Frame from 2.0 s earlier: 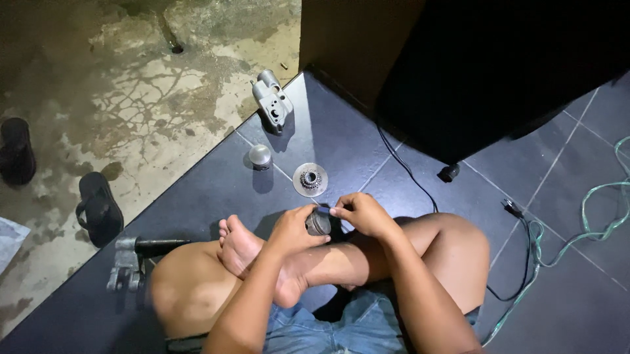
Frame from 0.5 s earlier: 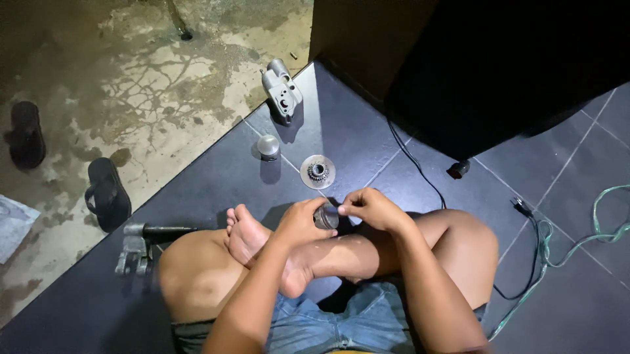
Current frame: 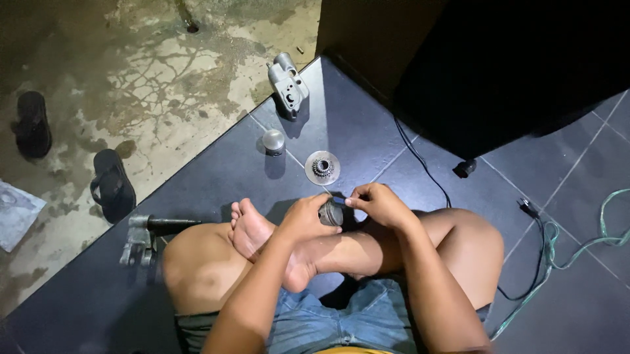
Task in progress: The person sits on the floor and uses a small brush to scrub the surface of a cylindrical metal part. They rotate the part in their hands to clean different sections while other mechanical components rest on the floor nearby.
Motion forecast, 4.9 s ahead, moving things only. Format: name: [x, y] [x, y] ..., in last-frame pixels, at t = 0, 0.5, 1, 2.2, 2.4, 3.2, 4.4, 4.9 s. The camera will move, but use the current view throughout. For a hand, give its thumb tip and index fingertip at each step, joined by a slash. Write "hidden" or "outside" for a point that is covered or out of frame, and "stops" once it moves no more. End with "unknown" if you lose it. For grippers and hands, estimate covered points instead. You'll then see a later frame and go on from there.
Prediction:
right hand: [346, 203]/[351, 204] [346, 201]/[350, 206] [347, 205]/[352, 209] [343, 205]/[345, 202] [347, 204]/[351, 202] [340, 203]/[346, 199] [340, 214]/[344, 210] [344, 212]/[345, 208]

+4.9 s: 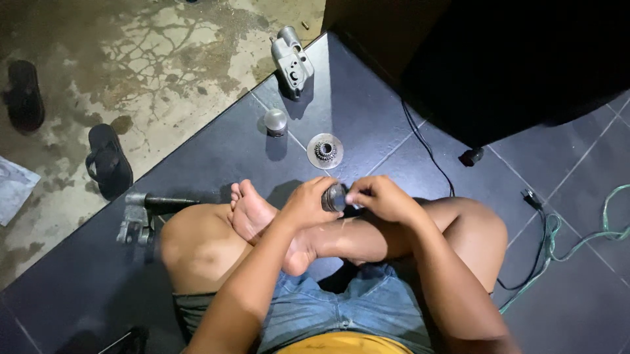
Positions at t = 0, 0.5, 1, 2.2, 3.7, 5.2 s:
grooved metal piston: [334, 198] [335, 199] [335, 199] [334, 198] [331, 191] [322, 177]
left hand: [340, 215]/[339, 182] [340, 216]/[340, 183] [341, 216]/[337, 182] [343, 215]/[335, 178] [338, 206]/[331, 173] [332, 192]/[317, 157]
right hand: [348, 200]/[349, 196] [349, 193]/[351, 192] [349, 190]/[352, 187] [352, 187]/[356, 186] stops

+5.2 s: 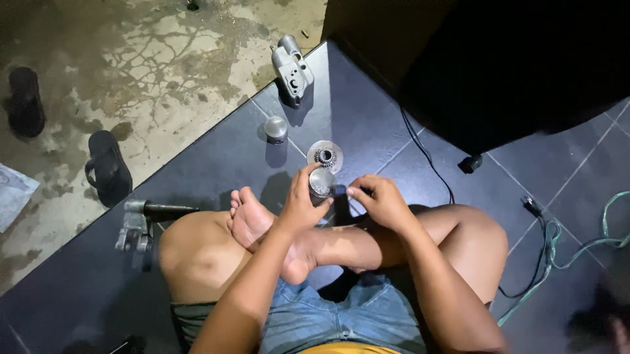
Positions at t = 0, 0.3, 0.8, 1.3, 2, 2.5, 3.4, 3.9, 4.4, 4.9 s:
grooved metal piston: [321, 183] [323, 187] [323, 188] [324, 190] [324, 187] [322, 187] [322, 187] [320, 188] [322, 188] [329, 195]
left hand: [330, 198]/[315, 163] [332, 201]/[322, 169] [333, 201]/[322, 169] [332, 200]/[323, 171] [333, 202]/[322, 171] [329, 202]/[319, 169] [329, 196]/[319, 168] [331, 196]/[317, 170] [331, 200]/[320, 169] [338, 205]/[329, 175]
right hand: [349, 191]/[351, 190] [348, 198]/[349, 194] [347, 195]/[349, 194] [343, 199]/[346, 197] [349, 192]/[354, 190] [341, 200]/[344, 195] [337, 204]/[342, 198] [341, 200]/[348, 191] [348, 193]/[353, 188] [348, 203]/[355, 197]

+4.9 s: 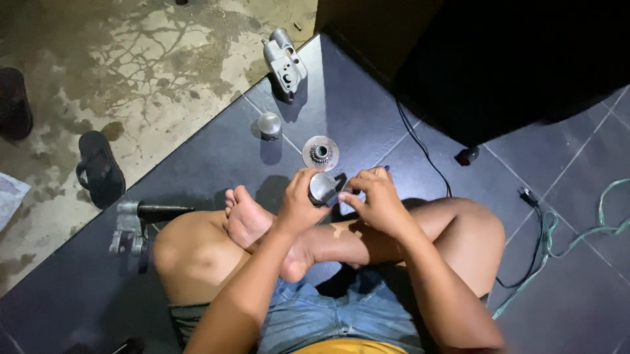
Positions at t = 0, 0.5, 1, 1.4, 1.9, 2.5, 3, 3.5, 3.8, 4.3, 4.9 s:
grooved metal piston: [322, 190] [431, 204] [499, 230] [400, 212] [311, 197] [307, 200] [311, 203] [311, 198] [307, 196] [310, 201] [311, 201]
small blue brush: [358, 185] [485, 215] [567, 257] [448, 211] [355, 189] [350, 198] [360, 197] [346, 208] [338, 207] [347, 201] [357, 198]
left hand: [332, 200]/[321, 170] [438, 221]/[438, 185] [508, 249]/[509, 207] [408, 227]/[403, 190] [325, 208]/[305, 178] [315, 210]/[300, 182] [322, 214]/[307, 184] [320, 210]/[306, 181] [322, 207]/[303, 180] [323, 209]/[307, 183] [322, 210]/[308, 185]
right hand: [341, 197]/[348, 191] [454, 223]/[468, 223] [529, 259]/[540, 260] [424, 220]/[435, 216] [340, 198]/[351, 196] [333, 210]/[341, 206] [340, 209]/[349, 204] [325, 212]/[337, 211] [318, 212]/[329, 211] [321, 208]/[335, 204] [333, 207]/[348, 203]

